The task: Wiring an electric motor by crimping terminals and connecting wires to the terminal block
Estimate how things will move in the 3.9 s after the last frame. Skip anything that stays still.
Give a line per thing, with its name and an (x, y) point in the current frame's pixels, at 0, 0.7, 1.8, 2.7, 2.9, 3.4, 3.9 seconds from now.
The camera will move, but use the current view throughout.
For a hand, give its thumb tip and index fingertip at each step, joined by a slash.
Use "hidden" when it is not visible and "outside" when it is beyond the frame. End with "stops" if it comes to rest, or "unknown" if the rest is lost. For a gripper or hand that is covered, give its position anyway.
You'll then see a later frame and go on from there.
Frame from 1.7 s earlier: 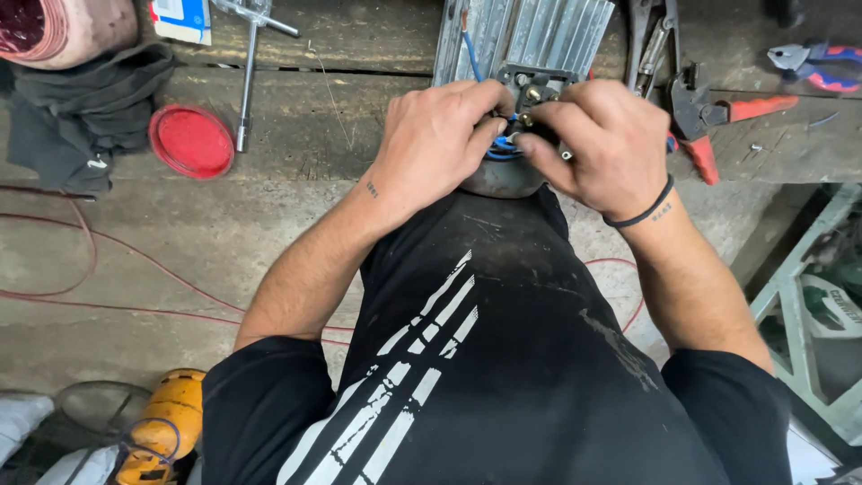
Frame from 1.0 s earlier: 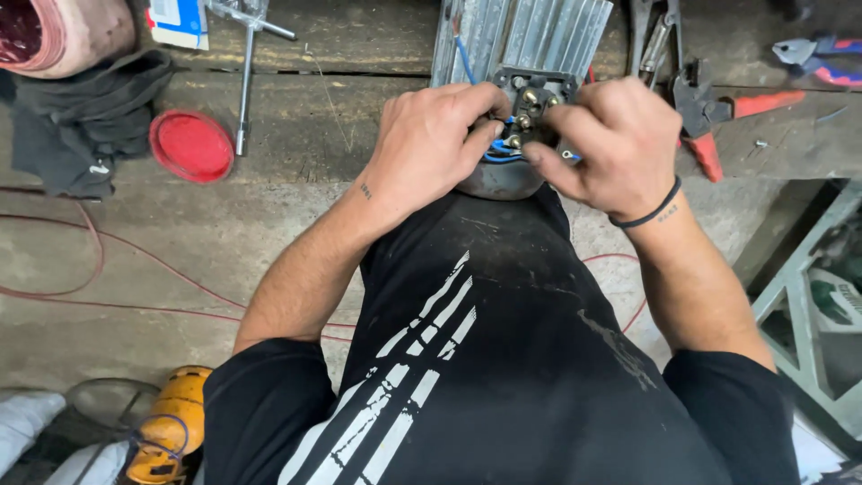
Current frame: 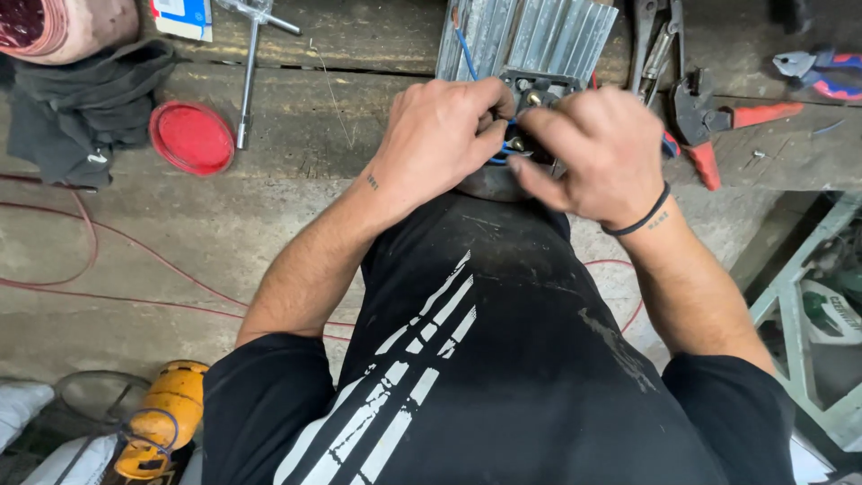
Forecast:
left hand: (502, 118)/(504, 110) (501, 119)/(506, 115) (499, 118)/(506, 114) (500, 119)/(506, 108) (498, 121)/(508, 109) (506, 128)/(508, 112) (494, 172)/(485, 136)
right hand: (513, 151)/(543, 113) (523, 136)/(557, 135) (535, 120)/(523, 108) (541, 113)/(532, 110) (528, 119)/(559, 134) (550, 114)/(559, 129) (543, 175)/(547, 160)

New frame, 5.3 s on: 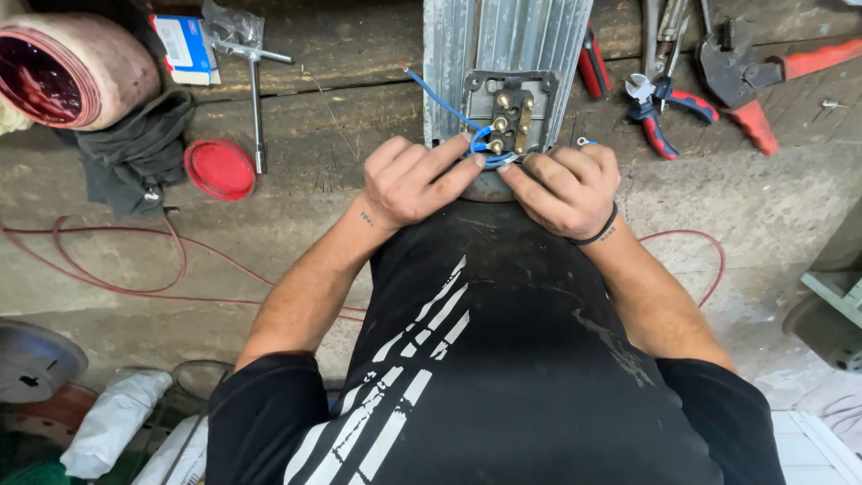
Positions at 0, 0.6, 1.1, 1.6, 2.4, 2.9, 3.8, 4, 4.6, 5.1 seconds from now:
long blue wire with stripped end: (440, 101) (440, 101) (440, 101) (440, 101) (471, 67) (502, 71) (488, 91) (488, 89) (490, 148) (491, 141)
left hand: (470, 170)/(483, 157) (472, 166)/(465, 156) (463, 164)/(463, 164) (466, 165)/(466, 158) (466, 82)/(464, 43) (478, 120)/(490, 74) (469, 103)/(493, 88) (476, 104)/(495, 93) (488, 143)/(489, 130) (475, 140)/(470, 129)
right hand: (517, 189)/(508, 169) (514, 189)/(505, 166) (511, 193)/(499, 160) (522, 181)/(516, 163) (581, 129)/(577, 118) (509, 78)/(523, 40) (510, 98)/(513, 86) (508, 97)/(513, 89) (552, 142)/(573, 99) (635, 125)/(679, 91)

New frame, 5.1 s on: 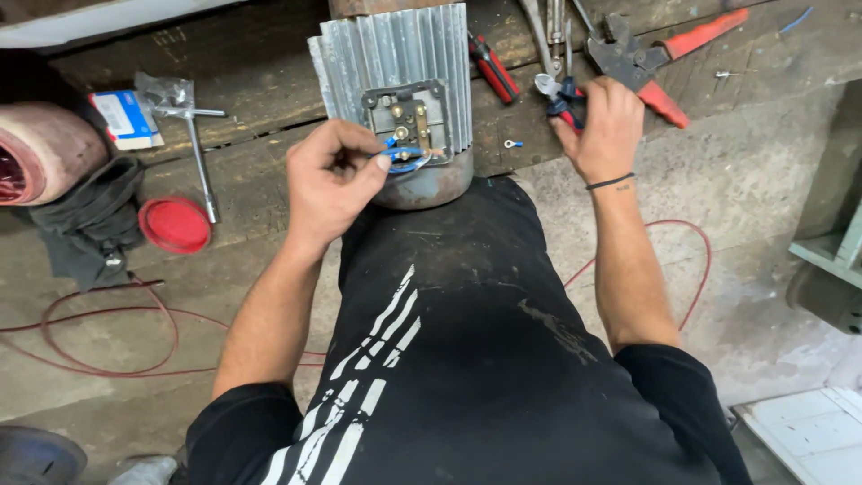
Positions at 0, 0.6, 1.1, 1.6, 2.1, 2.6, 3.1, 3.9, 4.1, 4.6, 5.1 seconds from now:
red and blue side cutters: (563, 100) (443, 89) (400, 113) (700, 62) (424, 130) (406, 133) (420, 124) (452, 135) (449, 141) (687, 1) outside
long blue wire with stripped end: (399, 152) (386, 123) (373, 132) (381, 144) (396, 143) (386, 150) (390, 148) (405, 148) (408, 151) (412, 162) (408, 164)
left hand: (384, 154)/(378, 145) (374, 138)/(369, 130) (372, 140)/(370, 132) (374, 150)/(373, 142) (385, 147)/(384, 129) (379, 151)/(381, 138) (381, 151)/(383, 139) (385, 152)/(405, 142) (394, 156)/(409, 147) (402, 163)/(404, 153) (406, 168)/(409, 162)
right hand: (555, 122)/(581, 85) (493, 87)/(464, 48) (453, 108)/(407, 56) (710, 52)/(725, 39) (448, 101)/(418, 63) (408, 108)/(393, 75) (407, 96)/(415, 69) (469, 136)/(446, 103) (447, 139)/(440, 116) (638, 46)/(659, 13) (426, 164)/(416, 165)

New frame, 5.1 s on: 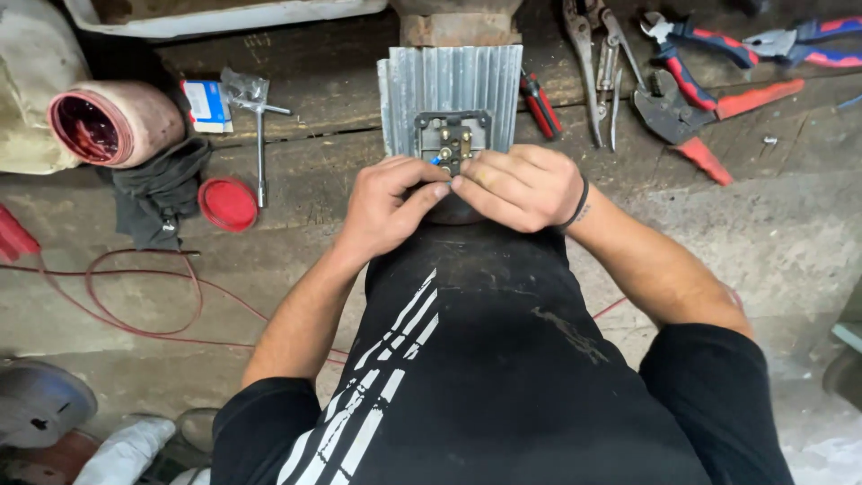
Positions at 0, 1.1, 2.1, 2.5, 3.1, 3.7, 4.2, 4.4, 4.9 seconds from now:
blue ring terminal: (547, 174) (547, 174) (547, 174) (547, 174) (545, 219) (483, 160) (475, 163) (472, 163) (463, 166)
long blue wire with stripped end: (448, 182) (451, 189) (419, 168) (422, 173) (421, 173) (432, 174) stops
left hand: (447, 185)/(450, 181) (449, 192)/(455, 188) (404, 176)/(400, 173) (415, 173)/(430, 160) (417, 177)/(427, 159) (424, 178)/(433, 166) stops
right hand: (466, 185)/(457, 185) (459, 197)/(469, 192) (791, 148)/(793, 141) (556, 180)/(550, 166) (549, 222)/(523, 207) (493, 161)/(499, 152) (483, 160)/(489, 151) (478, 160)/(485, 152) (467, 165)/(477, 149)

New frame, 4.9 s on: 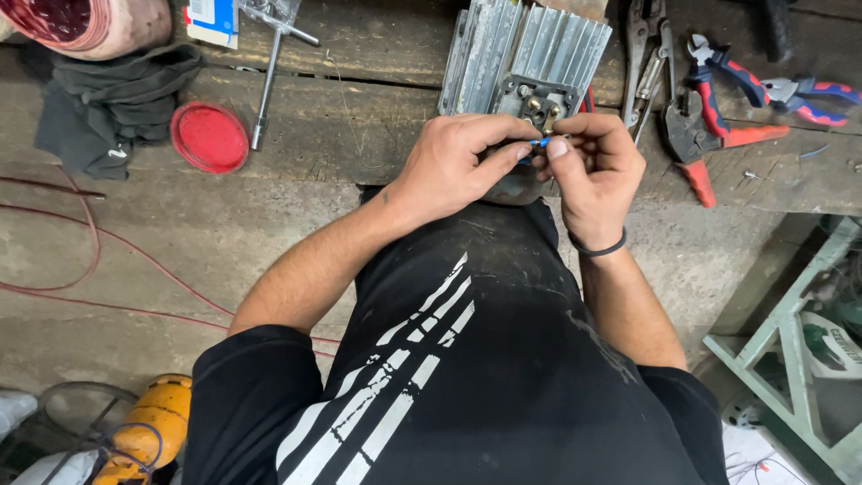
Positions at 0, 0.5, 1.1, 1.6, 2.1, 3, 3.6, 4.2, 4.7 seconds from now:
orange-handled crimping pliers: (691, 140) (691, 140) (691, 140) (691, 140) (684, 157) (648, 213) (517, 230) (513, 222) (510, 224)
blue ring terminal: (544, 141) (538, 146) (545, 142) hidden hidden (536, 127) (520, 153) stops
long blue wire with stripped end: (532, 143) (529, 146) (531, 143) (508, 142) (496, 158) (522, 124) (508, 148) stops
left hand: (525, 148)/(540, 133) (522, 149)/(533, 141) (529, 144)/(526, 137) (499, 138)/(504, 120) (482, 166)/(483, 161) (519, 132)/(531, 122) (503, 155)/(517, 147) (502, 150)/(512, 145) (505, 146)/(518, 145)
right hand: (557, 141)/(564, 127) (541, 151)/(541, 139) (544, 144)/(549, 118) (735, 164)/(742, 115) (704, 190)/(726, 164) (615, 264)/(619, 216) (500, 263)/(544, 209) (500, 252)/(542, 199) (499, 255)/(541, 207)

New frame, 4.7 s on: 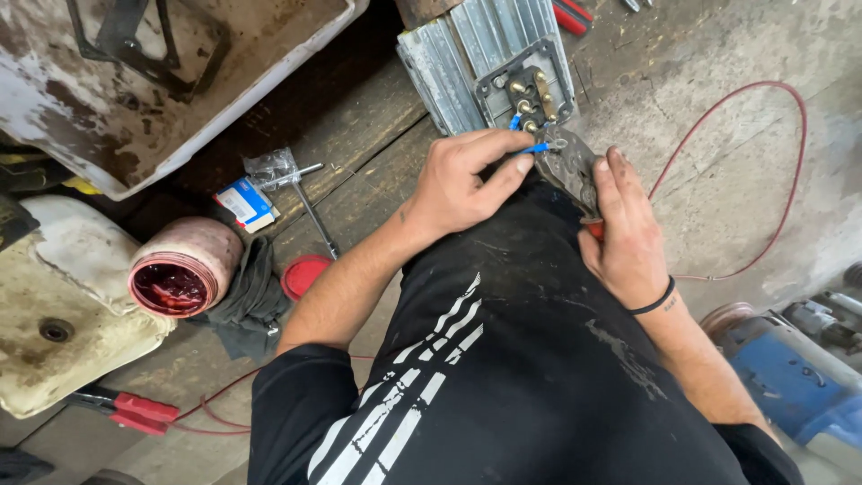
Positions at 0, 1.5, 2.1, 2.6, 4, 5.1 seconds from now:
orange-handled crimping pliers: (579, 186) (577, 180) (574, 181) (571, 180) (572, 187) (581, 167)
left hand: (527, 157)/(538, 145) (531, 152)/(537, 136) (522, 156)/(531, 145) (521, 153)/(533, 141) (514, 152)/(571, 136) (539, 135)/(571, 121)
right hand: (589, 219)/(597, 161) (588, 210)/(592, 155) (585, 209)/(589, 157) (585, 206)/(585, 154) (590, 223)/(588, 162) (603, 200)/(593, 144)

